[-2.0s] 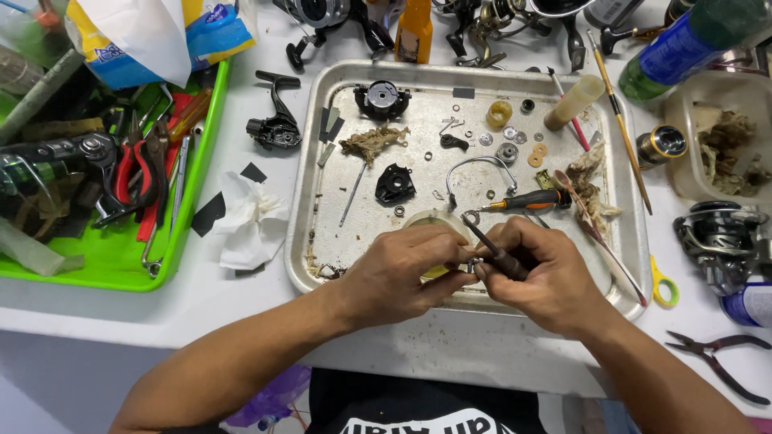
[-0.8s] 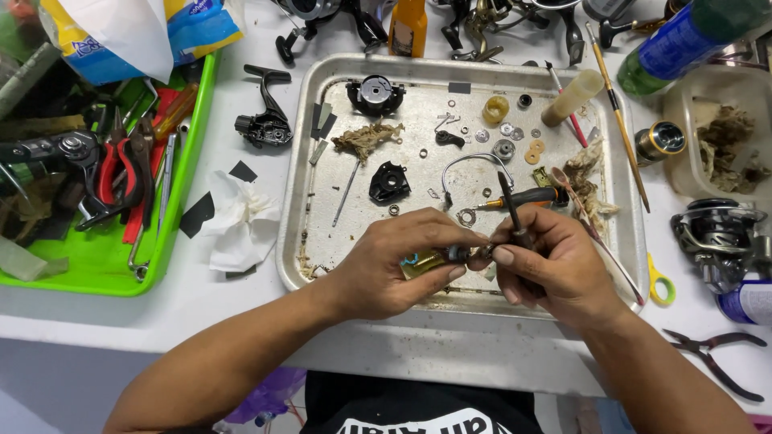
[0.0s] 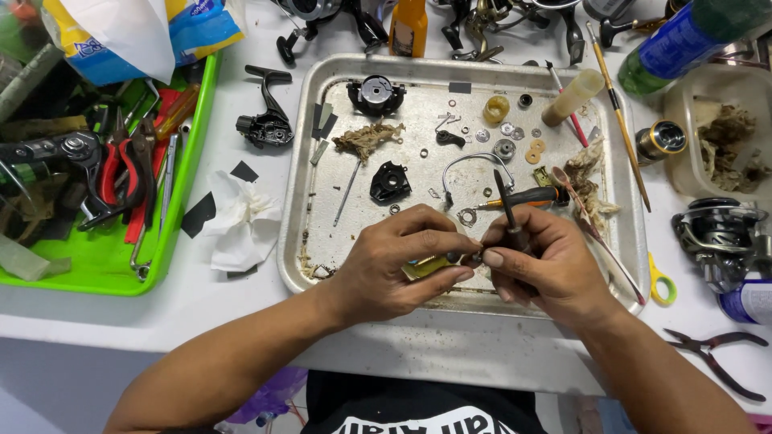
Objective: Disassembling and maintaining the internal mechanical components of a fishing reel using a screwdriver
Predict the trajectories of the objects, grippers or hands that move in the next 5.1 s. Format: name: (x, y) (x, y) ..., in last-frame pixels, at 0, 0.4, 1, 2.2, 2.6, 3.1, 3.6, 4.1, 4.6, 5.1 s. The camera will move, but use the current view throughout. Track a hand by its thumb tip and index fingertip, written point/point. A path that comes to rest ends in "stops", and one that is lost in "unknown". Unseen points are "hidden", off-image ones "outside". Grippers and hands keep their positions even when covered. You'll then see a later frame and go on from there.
brown-handled screwdriver: (511, 223) (503, 227) (504, 226) (493, 239) (485, 242) (491, 240) (509, 220) (508, 218) (477, 227) (493, 220)
silver drive gear with shaft: (458, 258) (453, 256) (454, 259) (456, 249) (458, 252) (459, 252) (455, 246) (452, 241) (449, 234) (440, 223)
left hand: (468, 267)/(481, 243) (469, 260)/(476, 242) (469, 263)/(478, 247) (461, 264)/(459, 235) (464, 264)/(463, 244) (462, 264)/(462, 244) (464, 265)/(490, 241) (461, 261)/(490, 236) (444, 256)/(448, 216) (438, 241)/(449, 208)
right hand: (487, 256)/(488, 239) (481, 259)/(482, 238) (483, 258)/(484, 234) (469, 260)/(472, 239) (466, 260)/(472, 241) (469, 261)/(475, 244) (506, 241)/(495, 235) (496, 236)/(489, 227) (464, 244)/(465, 230) (475, 236)/(473, 223)

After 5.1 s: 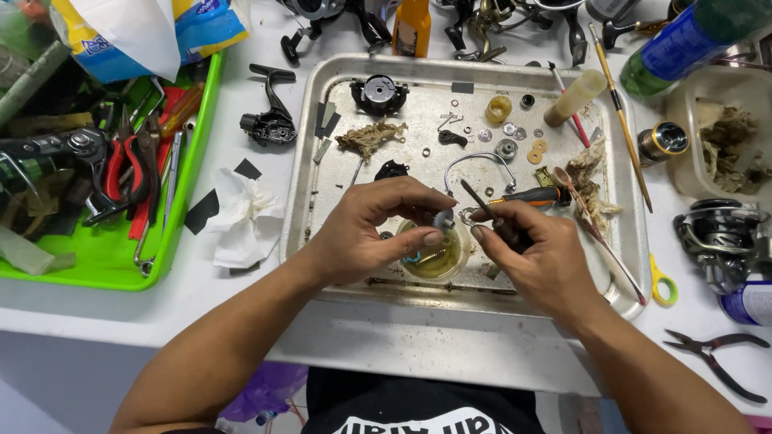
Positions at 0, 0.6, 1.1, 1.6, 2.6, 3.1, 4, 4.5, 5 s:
brown-handled screwdriver: (496, 218) (517, 215) (527, 217) (542, 249) (526, 277) stops
silver drive gear with shaft: (443, 219) (429, 247) (437, 248) (432, 246) (430, 245) (430, 242) (423, 236) (431, 239) (438, 243)
pink and white toothbrush: (601, 240) (601, 240) (601, 240) (601, 240) (601, 240) (604, 237) (503, 277) (485, 276) (499, 270)
left hand: (441, 238)/(452, 205) (435, 244)/(431, 231) (434, 250)/(434, 240) (437, 250)/(423, 236) (434, 258)/(426, 237) (426, 245)/(432, 234) (418, 249)/(413, 243) (430, 263)/(434, 246) (429, 264)/(428, 252)
right hand: (478, 234)/(475, 221) (493, 229)/(494, 218) (502, 229)/(505, 210) (530, 259)/(523, 237) (560, 254)/(578, 241) (605, 246)/(619, 240) (518, 293)/(517, 271) (500, 299)/(498, 274) (508, 299)/(512, 277)

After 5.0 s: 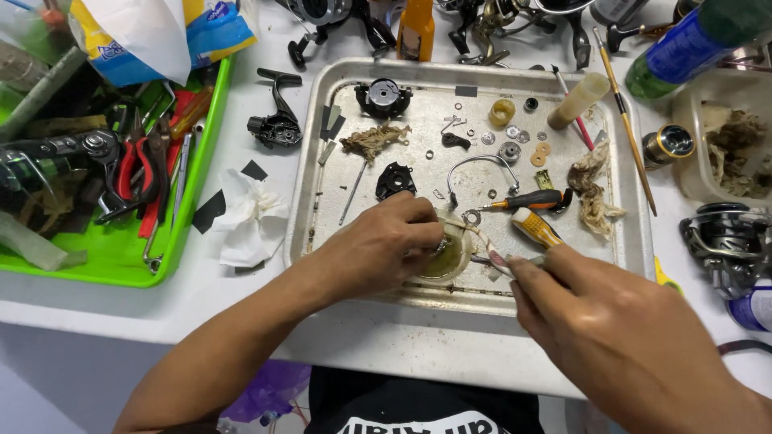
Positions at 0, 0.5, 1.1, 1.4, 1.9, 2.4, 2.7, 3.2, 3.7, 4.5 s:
pink and white toothbrush: (497, 260) (479, 268) (480, 262) (476, 264) (480, 267) (471, 269) (473, 266) (500, 258) (499, 267) (466, 263)
left hand: (433, 263)/(431, 250) (426, 256)/(431, 248) (435, 252)/(436, 245) (438, 252)/(433, 248) (435, 247)/(430, 248) (432, 245)/(427, 248) (434, 245)/(426, 246) (426, 234)/(448, 200) (420, 253)/(448, 238) (441, 260)/(467, 219)
right hand: (511, 296)/(514, 274) (499, 298)/(502, 284) (500, 295)/(501, 273) (499, 294)/(499, 276) (500, 298)/(497, 270) (502, 306)/(493, 279) (501, 304)/(493, 280) (535, 284)/(521, 262) (523, 291)/(516, 266) (453, 265)/(466, 251)

